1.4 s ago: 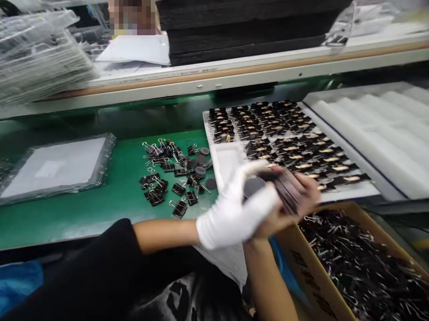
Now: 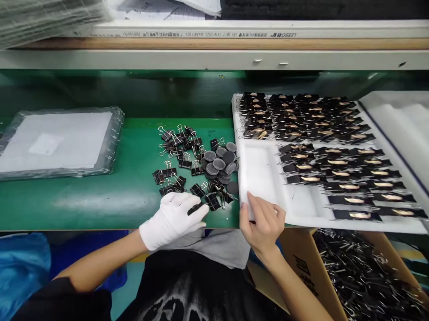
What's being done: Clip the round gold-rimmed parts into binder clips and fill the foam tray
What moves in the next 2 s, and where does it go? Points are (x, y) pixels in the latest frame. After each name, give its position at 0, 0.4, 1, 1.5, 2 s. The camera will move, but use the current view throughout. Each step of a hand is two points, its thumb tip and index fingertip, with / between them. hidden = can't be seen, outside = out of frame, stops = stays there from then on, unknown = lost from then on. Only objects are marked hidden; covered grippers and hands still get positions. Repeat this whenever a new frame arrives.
left hand: (203, 218)/(204, 208) (191, 190)/(192, 189) (188, 141)/(185, 141) (181, 113)/(188, 129) (181, 118)/(188, 126)
right hand: (246, 201)/(245, 194) (237, 178)/(228, 168) (220, 144)/(217, 144) (215, 153)/(211, 148) (215, 152)/(211, 148)

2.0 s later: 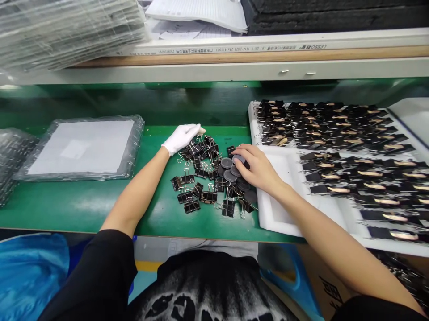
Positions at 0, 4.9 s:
left hand: (201, 124)/(206, 133) (197, 111)/(176, 124)
right hand: (235, 159)/(230, 155) (316, 286)/(303, 270)

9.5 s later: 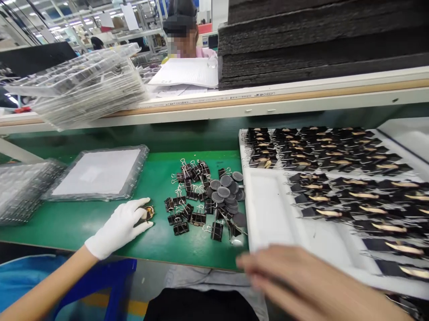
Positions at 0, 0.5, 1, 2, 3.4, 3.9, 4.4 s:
round gold-rimmed part: (149, 212) (168, 192) (194, 165) (225, 161) (219, 180) (222, 189) (226, 183)
black round disc: hidden (223, 175) (219, 168) (226, 165) (220, 179) (223, 191) (227, 183)
left hand: (149, 220)/(141, 220) (145, 213)/(146, 208) (193, 150)/(201, 156) (217, 160)/(229, 156) (218, 164)/(201, 166) (220, 184)/(197, 176) (219, 178)/(198, 177)

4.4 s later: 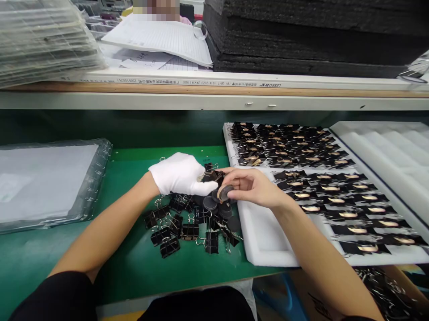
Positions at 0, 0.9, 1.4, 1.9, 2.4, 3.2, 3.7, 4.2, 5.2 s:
round gold-rimmed part: (225, 193) (241, 166) (244, 162) (236, 175) (233, 177) (246, 189) (247, 192) (244, 187) (239, 174)
black round disc: (227, 193) (242, 166) (246, 161) (237, 175) (234, 178) (246, 191) (247, 195) (244, 190) (238, 178)
black binder clip: (212, 177) (230, 167) (244, 172) (238, 186) (247, 187) (259, 188) (259, 192) (256, 187) (250, 176)
black binder clip: hidden hidden hidden (222, 171) (222, 172) (234, 194) (234, 198) (232, 179) (228, 175)
left hand: (215, 186)/(188, 185) (216, 163)/(199, 177) (220, 163)/(207, 166) (216, 165)/(198, 179) (223, 185)/(196, 181) (231, 204)/(204, 200) (232, 209)/(205, 205) (231, 168)/(223, 196) (230, 180)/(205, 182)
right hand: (228, 196)/(224, 186) (240, 164)/(239, 156) (243, 156)/(239, 158) (233, 174)/(223, 170) (230, 180)/(224, 179) (243, 200)/(239, 195) (243, 206)/(240, 202) (239, 180)/(233, 174) (234, 183)/(232, 171)

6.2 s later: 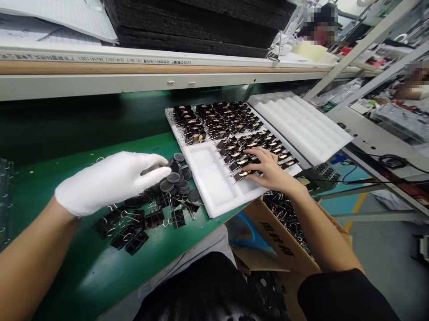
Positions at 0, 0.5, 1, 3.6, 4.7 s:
round gold-rimmed part: outside outside outside (134, 159) (144, 169)
black round disc: hidden hidden hidden (160, 159) (150, 169)
right hand: (247, 174)/(244, 174) (247, 173)/(246, 167) (174, 168)/(170, 161) (160, 154)/(160, 146) (148, 168)/(149, 165)

